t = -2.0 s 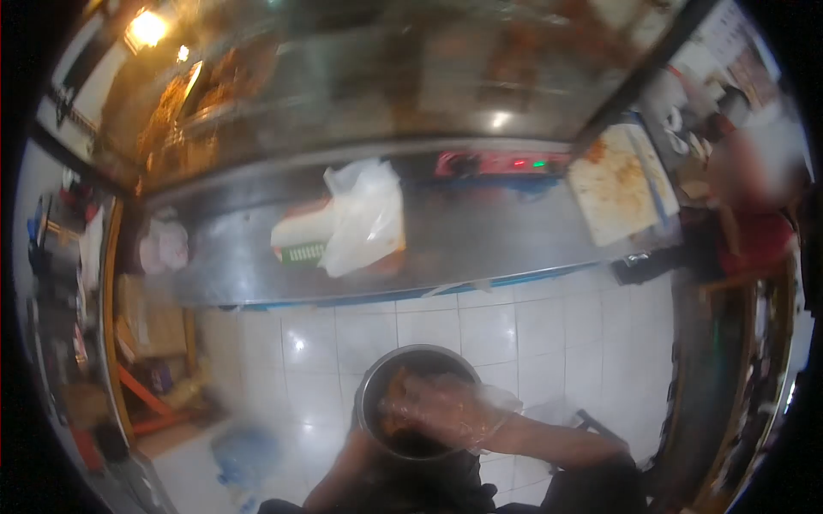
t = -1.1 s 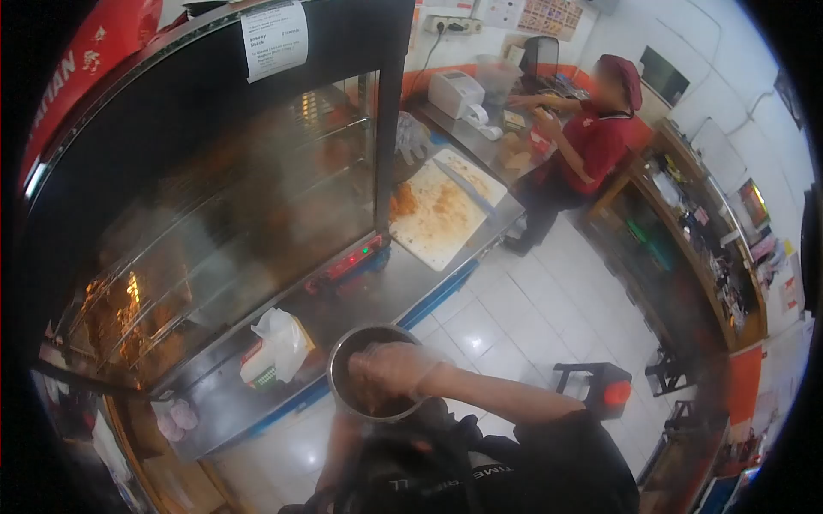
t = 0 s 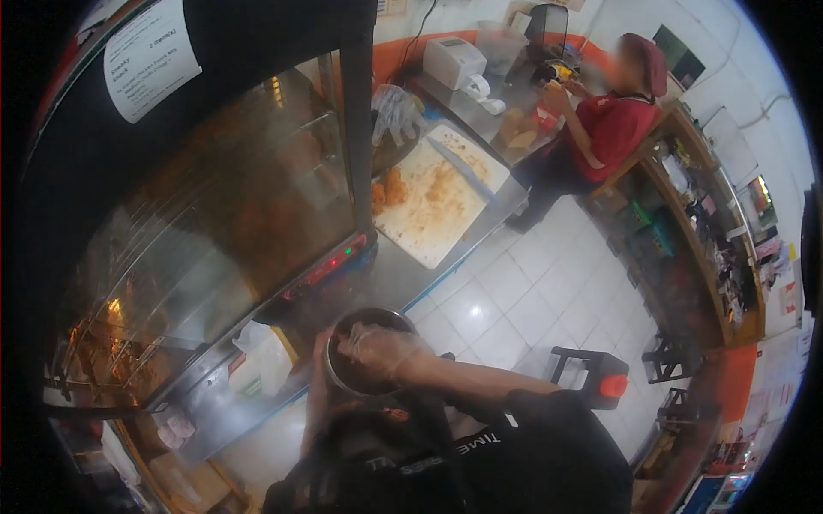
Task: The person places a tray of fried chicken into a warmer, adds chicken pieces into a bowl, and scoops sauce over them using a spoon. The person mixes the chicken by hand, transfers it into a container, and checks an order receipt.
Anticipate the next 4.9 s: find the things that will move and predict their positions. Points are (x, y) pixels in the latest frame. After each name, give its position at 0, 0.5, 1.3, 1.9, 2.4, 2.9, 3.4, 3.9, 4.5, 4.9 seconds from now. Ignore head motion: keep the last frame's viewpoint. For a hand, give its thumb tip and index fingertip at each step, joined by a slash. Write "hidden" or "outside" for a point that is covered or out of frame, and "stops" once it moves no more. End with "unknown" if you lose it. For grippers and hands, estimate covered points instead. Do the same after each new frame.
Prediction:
stainless steel mixing bowl: (372, 352) (369, 345) (364, 344) (360, 350) (361, 352) (364, 346) (353, 342) stops
sauced fried chicken pieces: (355, 357) (350, 350) (347, 346) (344, 363) (346, 359) (346, 357) (335, 356) (336, 353) (333, 351) (327, 350)
left hand: (327, 339)/(350, 335) (324, 341)/(343, 338) (315, 346)/(336, 335) (313, 352)/(338, 340) (318, 351)/(336, 339) (316, 347)/(336, 342) (305, 347)/(330, 333) stops
right hand: (356, 361)/(353, 350) (355, 365)/(348, 341) (353, 359)/(345, 326) (353, 371)/(337, 346) (352, 357)/(340, 343) (354, 355)/(334, 348) (345, 351)/(324, 332) (363, 351)/(331, 330) (353, 356)/(332, 325) (341, 360)/(320, 328)

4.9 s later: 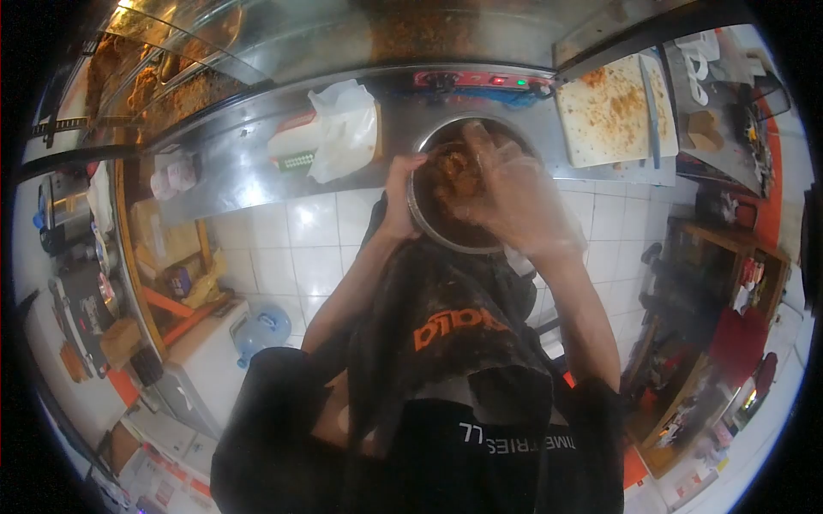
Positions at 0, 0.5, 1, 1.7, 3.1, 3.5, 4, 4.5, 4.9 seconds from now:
stainless steel mixing bowl: (475, 184) (479, 186) (489, 195) (482, 192) (465, 171) (473, 178) (480, 185) stops
sauced fried chicken pieces: (455, 177) (462, 183) (464, 193) (458, 195) (450, 161) (445, 177) (451, 181) (453, 193) (450, 192)
left hand: (411, 152)/(443, 152) (420, 150)/(454, 154) (429, 157)/(463, 163) (417, 158)/(449, 162) (401, 156)/(429, 148) (409, 162)/(427, 159) (412, 162)/(439, 163) (413, 163)/(438, 159) (413, 156)/(445, 154)
right hand: (465, 202)/(466, 144) (489, 217)/(483, 165) (477, 212)/(480, 162) (468, 199)/(468, 177) (476, 191)/(472, 153) (460, 188)/(461, 155) (470, 190)/(466, 152) (454, 185)/(451, 165) (457, 181)/(444, 165)

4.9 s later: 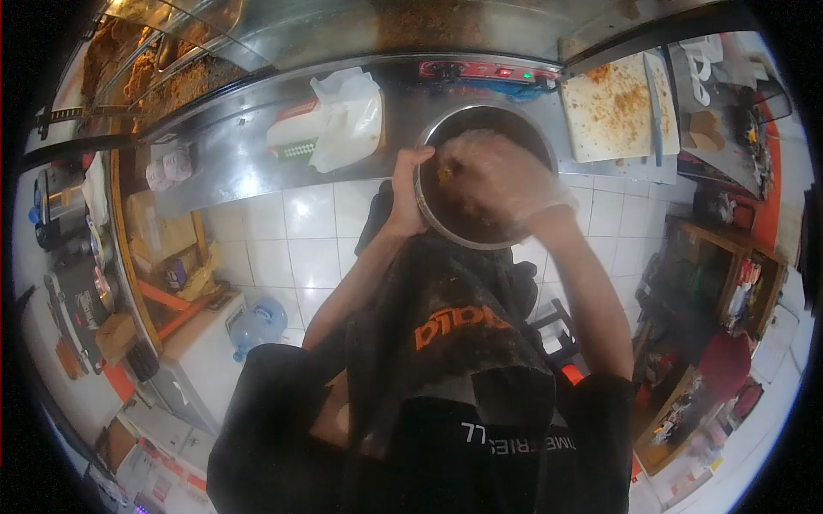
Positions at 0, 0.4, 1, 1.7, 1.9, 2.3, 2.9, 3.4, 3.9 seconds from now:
stainless steel mixing bowl: (486, 175) (482, 168) (478, 163) (476, 160) (477, 161) (480, 166) stops
sauced fried chicken pieces: (458, 182) (461, 166) (454, 153) (457, 149) (456, 150) (459, 170) (448, 161) (455, 161) (451, 170)
left hand: (419, 145)/(451, 145) (411, 143)/(444, 140) (415, 156)/(432, 134) (411, 150)/(430, 138) (426, 164)/(429, 141) (410, 149)/(437, 137) (406, 149)/(436, 137) (406, 153)/(436, 144) (411, 148)/(445, 135)
right hand: (465, 172)/(452, 155) (473, 186)/(468, 143) (472, 182)/(493, 133) (485, 181)/(479, 168) (482, 171)/(473, 144) (482, 179)/(472, 144) (469, 190)/(472, 143) (484, 166)/(487, 130) (466, 164)/(472, 135)

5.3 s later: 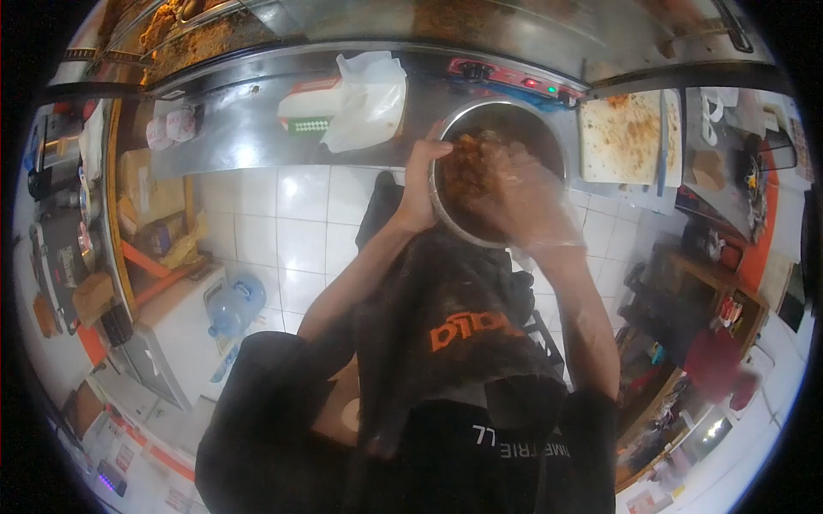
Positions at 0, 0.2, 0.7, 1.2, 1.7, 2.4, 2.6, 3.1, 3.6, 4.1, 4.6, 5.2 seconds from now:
stainless steel mixing bowl: (498, 173) (490, 175) (490, 175) (493, 177) (492, 170) (494, 164) (494, 172) (487, 170) (477, 180) (349, 195) (260, 133) (284, 119)
sauced fried chicken pieces: (468, 171) (471, 182) (476, 168) (479, 170) (474, 170) (492, 151) (494, 154) (463, 170) (452, 191) (330, 207) (286, 141) (322, 116)
left hand: (434, 146)/(462, 135) (430, 147)/(461, 135) (431, 149)/(460, 135) (432, 151)/(450, 133) (430, 147)/(448, 133) (444, 155)/(446, 122) (439, 152)/(445, 122) (427, 150)/(443, 132) (417, 164)/(427, 137) (281, 214)/(308, 190) (247, 160)/(223, 127) (288, 150)/(250, 117)
right hand: (484, 194)/(491, 155) (494, 197)/(497, 147) (501, 184)/(500, 139) (505, 174)/(496, 139) (503, 186)/(497, 159) (506, 207)/(500, 200) (486, 210)/(482, 202) (497, 196)/(485, 178) (477, 199)/(473, 164) (357, 228)/(334, 175) (306, 150)/(276, 130) (345, 118)/(316, 107)

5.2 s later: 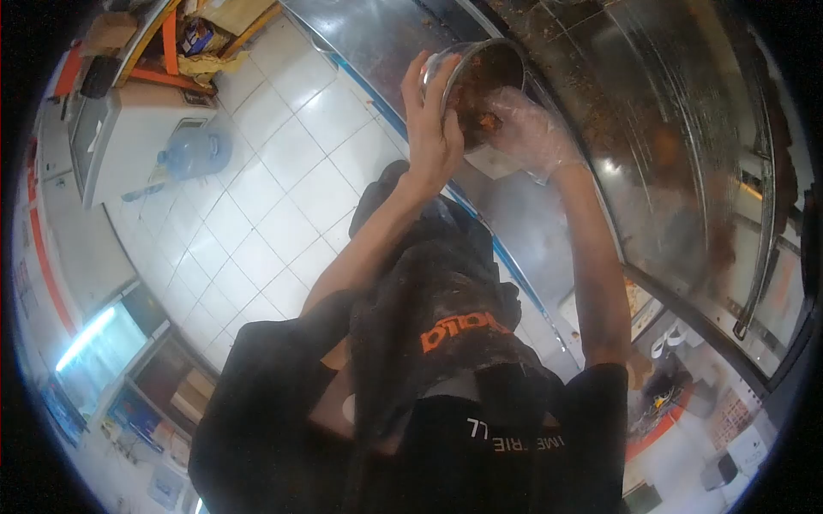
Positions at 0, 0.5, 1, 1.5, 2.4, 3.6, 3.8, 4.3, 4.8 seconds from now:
stainless steel mixing bowl: (473, 93) (483, 116) (483, 122) (484, 120) (500, 125) (494, 116) (494, 114) (504, 118) (509, 116)
sauced fried chicken pieces: (478, 113) (488, 133) (488, 134) (490, 135) (488, 140) (491, 141) (491, 136) (488, 136) hidden
left hand: (442, 111)/(457, 61) (450, 139)/(476, 96) (447, 143)/(475, 105) (444, 147)/(472, 106) (456, 149)/(489, 102) (450, 146)/(490, 102) (448, 145)/(486, 100) (455, 143)/(483, 94) (464, 112)/(459, 76)
right hand: (491, 134)/(481, 103) (507, 156)/(500, 129) (521, 166)/(517, 144) (527, 154)/(527, 135) (503, 160)/(506, 135) (534, 175)/(531, 153) (523, 176)/(521, 161) (513, 150)/(522, 128) (494, 131)/(498, 120)

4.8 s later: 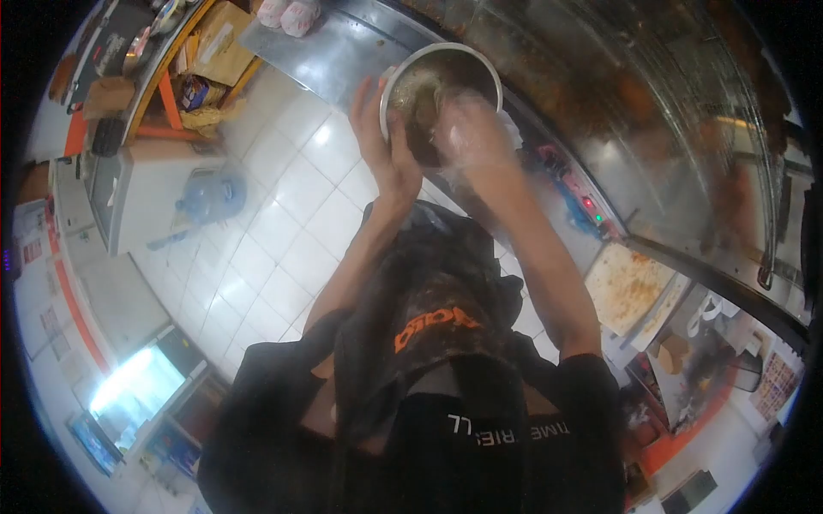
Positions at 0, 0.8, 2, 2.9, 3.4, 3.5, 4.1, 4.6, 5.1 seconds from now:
stainless steel mixing bowl: (441, 105) (446, 97) (414, 93) (422, 95) (431, 101) (438, 99) (381, 73) (300, 112) (284, 177)
sauced fried chicken pieces: hidden hidden (462, 143) hidden hidden hidden (452, 144) (442, 149) (444, 151)
left hand: (397, 113)/(383, 82) (407, 101)/(403, 72) (377, 106)/(375, 77) (371, 103)/(360, 77) (381, 91)/(378, 67) (393, 92)/(393, 66) (340, 80)/(332, 57) (264, 138)/(256, 127) (261, 204)/(260, 201)
right hand: (440, 125)/(443, 113) (440, 131)/(443, 113) (484, 157)/(477, 144) (424, 129)/(426, 120) (438, 114)/(430, 104) (451, 110)/(449, 107) (476, 137)/(468, 129) (460, 139)/(451, 128) (455, 141)/(450, 131)

